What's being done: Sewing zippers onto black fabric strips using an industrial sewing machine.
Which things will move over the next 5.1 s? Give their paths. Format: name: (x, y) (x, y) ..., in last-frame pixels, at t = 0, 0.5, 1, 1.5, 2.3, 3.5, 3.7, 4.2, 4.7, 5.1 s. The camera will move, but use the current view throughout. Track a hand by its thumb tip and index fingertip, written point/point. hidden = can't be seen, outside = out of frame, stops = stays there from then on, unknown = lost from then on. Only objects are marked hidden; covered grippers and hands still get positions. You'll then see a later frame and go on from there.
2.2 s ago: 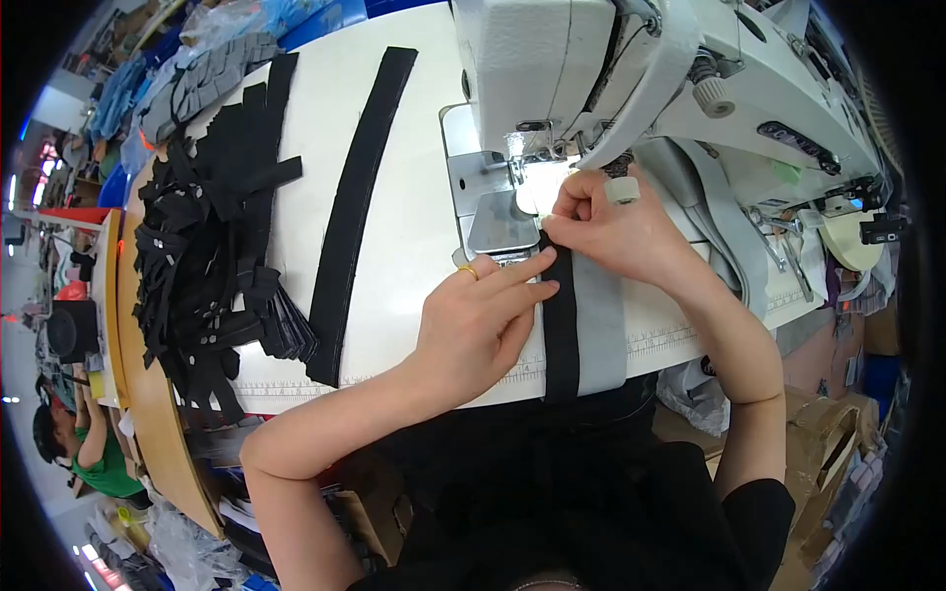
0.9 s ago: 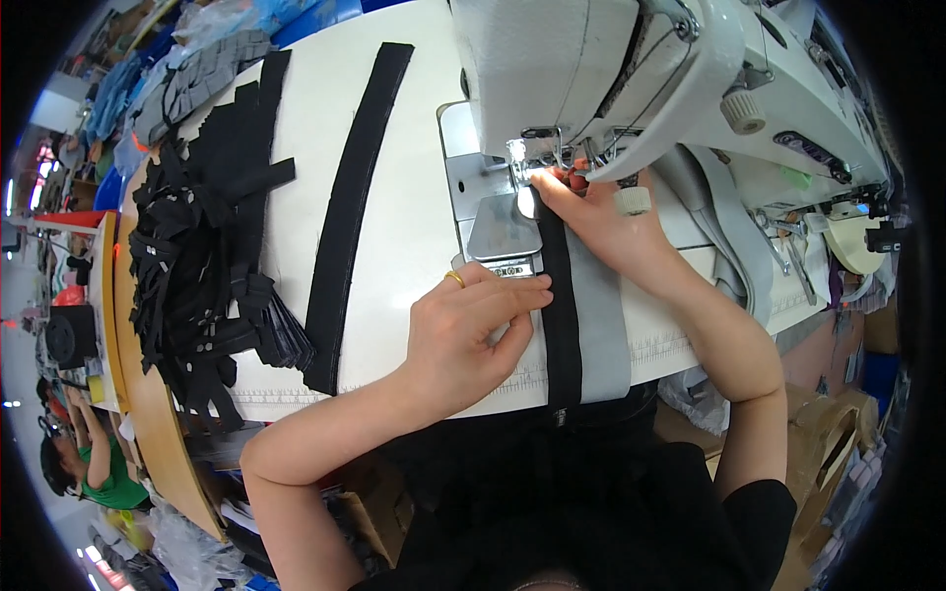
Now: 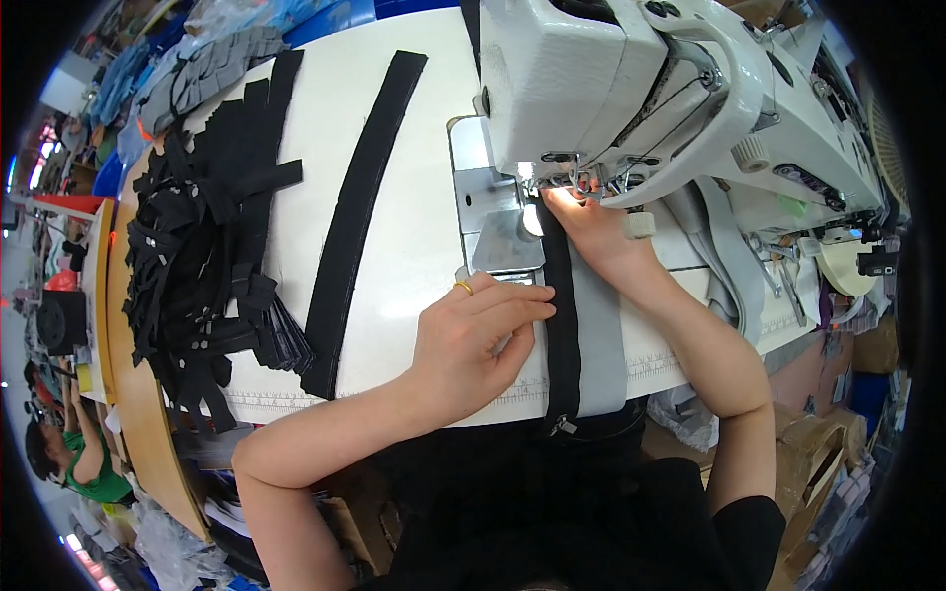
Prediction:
black zipper with metal sliders: (563, 337) (564, 338) (571, 279) stops
grey fabric strip: (600, 332) (600, 336) (602, 258) stops
black fabric strip: (350, 217) (350, 217) (348, 222) (473, 309) (555, 351) (546, 348) (543, 341) (536, 351) (541, 352) (524, 351)
left hand: (519, 322)/(546, 315) (363, 196)/(341, 159) (360, 204)/(329, 188) (453, 233)/(459, 239) (514, 301)/(514, 301) (498, 264)/(502, 235) (502, 268)/(510, 239) (492, 269)/(517, 232) (505, 293)/(523, 251) (499, 281)/(518, 231)
right hand: (545, 209)/(566, 200) (542, 200)/(567, 193) (574, 220)/(598, 183) (496, 366)/(508, 359) (532, 335)/(553, 300) (542, 284)/(546, 278) (544, 283)/(560, 275) (524, 271)/(550, 257) (539, 273)/(558, 260) (536, 258)/(564, 260)

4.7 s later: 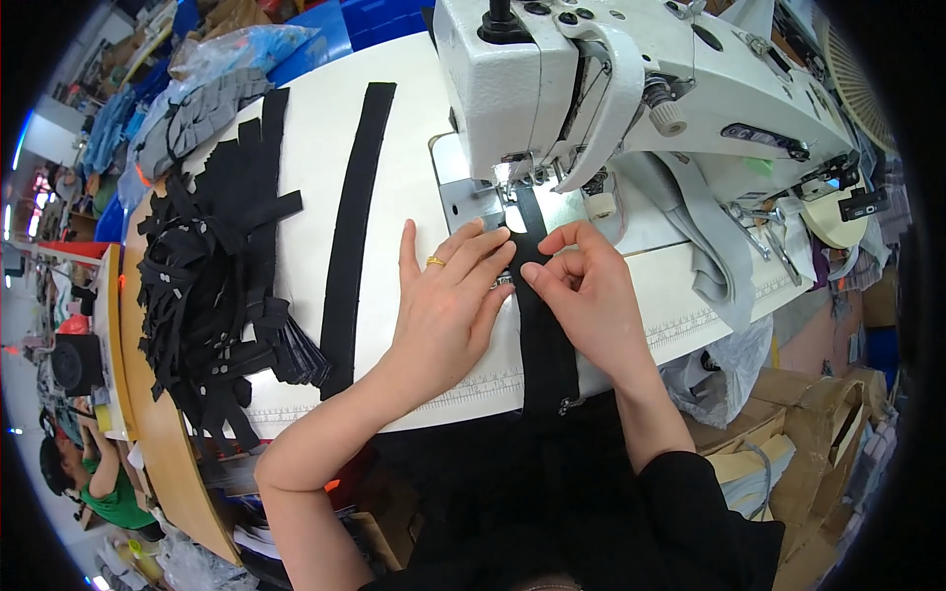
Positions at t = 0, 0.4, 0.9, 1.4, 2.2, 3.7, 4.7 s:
black zipper with metal sliders: (566, 362) (566, 362) (557, 343) stops
grey fabric strip: (588, 377) (588, 377) (597, 356) stops
black fabric strip: (540, 340) (523, 342) (524, 339) stops
left hand: (500, 291)/(512, 250) (493, 280)/(505, 232) (488, 240)/(486, 220) (484, 215)/(477, 205) (497, 255)/(484, 229) (484, 269)/(488, 231) (502, 280)/(521, 260)
right hand: (529, 269)/(546, 254) (525, 255)/(551, 253) (557, 289)/(530, 263) (556, 291)/(522, 260) (550, 291)/(521, 249) (558, 271)/(550, 255) (560, 270)/(552, 257)

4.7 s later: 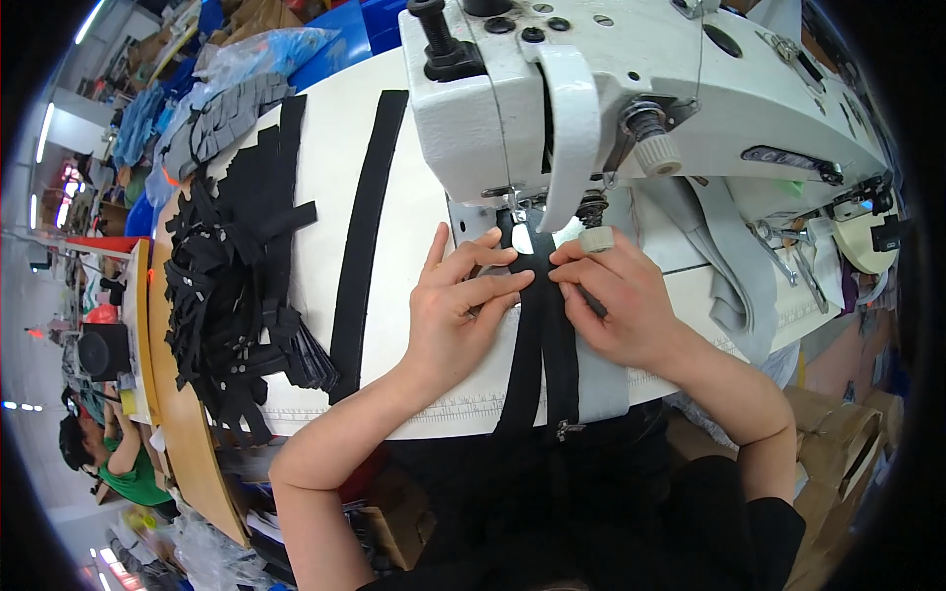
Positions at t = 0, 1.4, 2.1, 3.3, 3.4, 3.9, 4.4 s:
black zipper with metal sliders: (562, 362) (581, 370) (564, 382) (570, 426) (571, 429) (568, 429) (562, 408)
grey fabric strip: (602, 377) (595, 337) (595, 337) (606, 418) (607, 427) (607, 420) (602, 405)
black fabric strip: (526, 355) (473, 381) (529, 360) (541, 431) (540, 429) (529, 440) (526, 411)
left hand: (512, 298)/(530, 279) (456, 369)/(472, 375) (534, 424)/(535, 394) (576, 497)/(575, 489) (577, 497)/(576, 489) (561, 467)/(563, 476) (569, 463)/(551, 476)
right hand: (570, 291)/(562, 277) (592, 451)/(606, 461) (560, 459)/(553, 452) (569, 531)/(593, 522) (568, 540)/(594, 526) (589, 530)/(582, 525) (583, 533)/(575, 529)

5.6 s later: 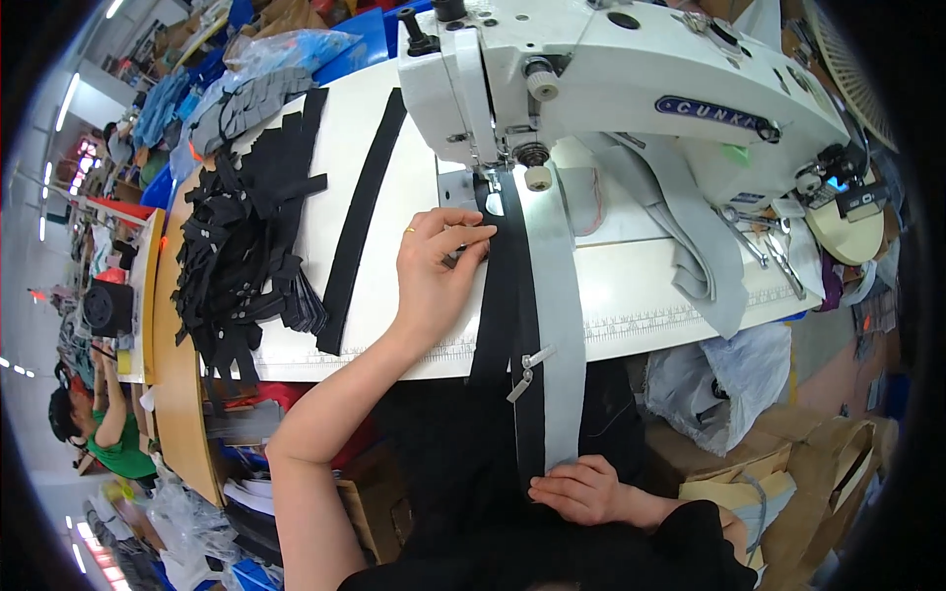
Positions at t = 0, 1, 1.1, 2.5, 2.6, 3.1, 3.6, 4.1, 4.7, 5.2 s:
black zipper with metal sliders: (526, 347) (517, 300) (516, 297) (521, 278) (521, 277) (518, 275) (518, 269) (517, 260) (516, 244) (515, 232)
grey fabric strip: (562, 332) (552, 286) (552, 283) (555, 277) (555, 276) (556, 274) (555, 266) (553, 261) (552, 246) (550, 235)
black fabric strip: (497, 318) (495, 301) (492, 298) (490, 271) (490, 271) (490, 276) (494, 271) (497, 269) (497, 254) (498, 243)
right hand: (544, 499)/(532, 491) (520, 431)/(518, 422) (519, 427)/(517, 418) unknown

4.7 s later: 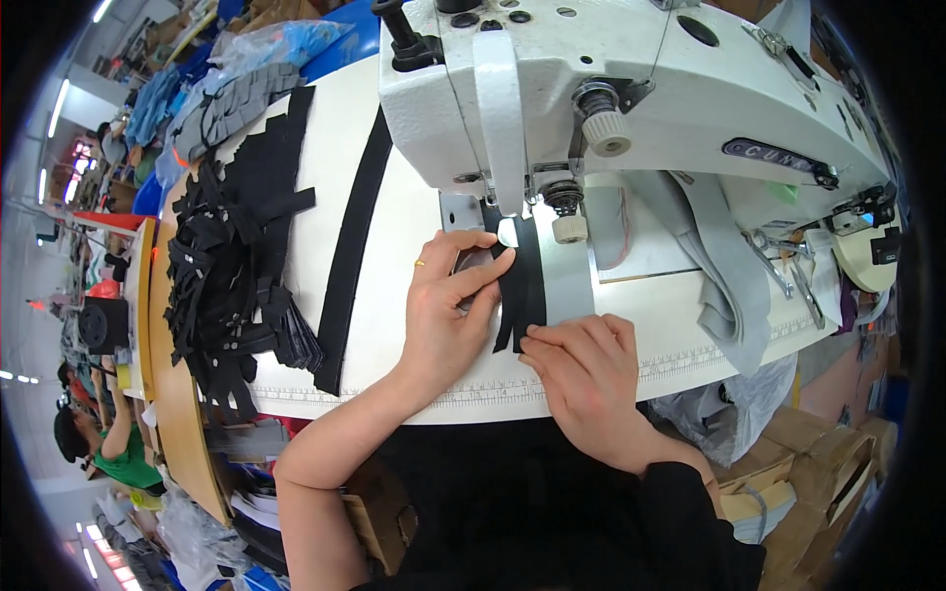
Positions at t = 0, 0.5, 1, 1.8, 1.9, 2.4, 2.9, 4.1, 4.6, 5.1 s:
black zipper with metal sliders: (531, 273) (529, 259) (526, 237) hidden hidden hidden hidden hidden hidden hidden
grey fabric strip: (568, 269) (565, 256) (564, 242) hidden hidden hidden hidden hidden hidden hidden
black fabric strip: (508, 284) (509, 271) (504, 248) hidden hidden hidden hidden hidden hidden hidden
grey fabric strip: (727, 259) (727, 259) (727, 259) (714, 236) (727, 231) (720, 284) (564, 372) (540, 354) (545, 353) (506, 413)
black zipper with metal sliders: hidden hidden hidden hidden hidden hidden hidden hidden (244, 257) (324, 330)
left hand: (486, 286)/(509, 255) (484, 287)/(511, 253) (505, 281)/(509, 258) (508, 283)/(509, 268) (510, 283)/(510, 270) (590, 391)/(603, 377) (569, 274)/(578, 271) (276, 225)/(267, 226) (253, 237)/(243, 243) (464, 363)/(473, 335)
right hand: (537, 364)/(534, 346) (550, 349)/(535, 323) (557, 350)/(534, 317) (720, 255)/(725, 246) (732, 252)/(737, 247) (721, 295)/(730, 295) (568, 488)/(571, 478) (566, 301)/(577, 293) (565, 300)/(576, 292) (532, 378)/(538, 363)

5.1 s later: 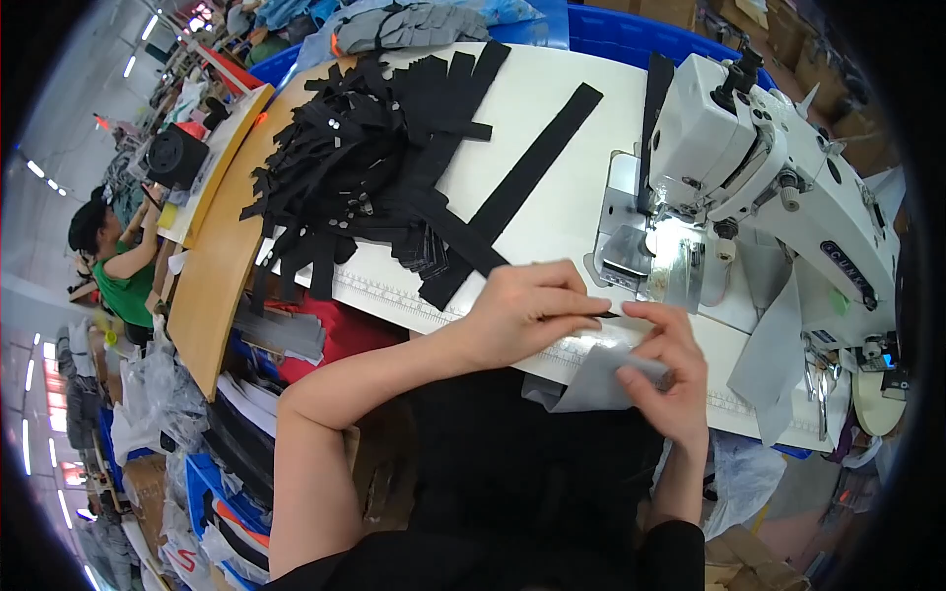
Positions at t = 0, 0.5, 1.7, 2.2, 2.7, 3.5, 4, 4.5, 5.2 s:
grey fabric strip: (603, 380) (552, 386) (585, 424) (626, 398) (645, 400) (649, 409) (652, 401) (658, 388) (643, 372)
black zipper with metal sliders: (470, 244) (494, 266) (583, 390) (608, 408) (645, 388) (625, 388) (626, 374) (626, 368) (613, 356)
left hand: (578, 327)/(604, 305) (423, 218)/(429, 214) (589, 387)/(596, 367) (605, 418)/(584, 458) (631, 384)/(636, 368) (632, 354)/(642, 345) (642, 343)/(649, 327) (643, 339)/(646, 332) (622, 340)/(637, 316)
right hand: (625, 363)/(635, 353) (573, 377)/(571, 356) (615, 421)/(622, 421) (644, 423)/(632, 409) (662, 376)/(700, 348) (649, 395)/(670, 391) (664, 350)/(683, 352) (683, 334)/(703, 322) (654, 281)/(663, 285)

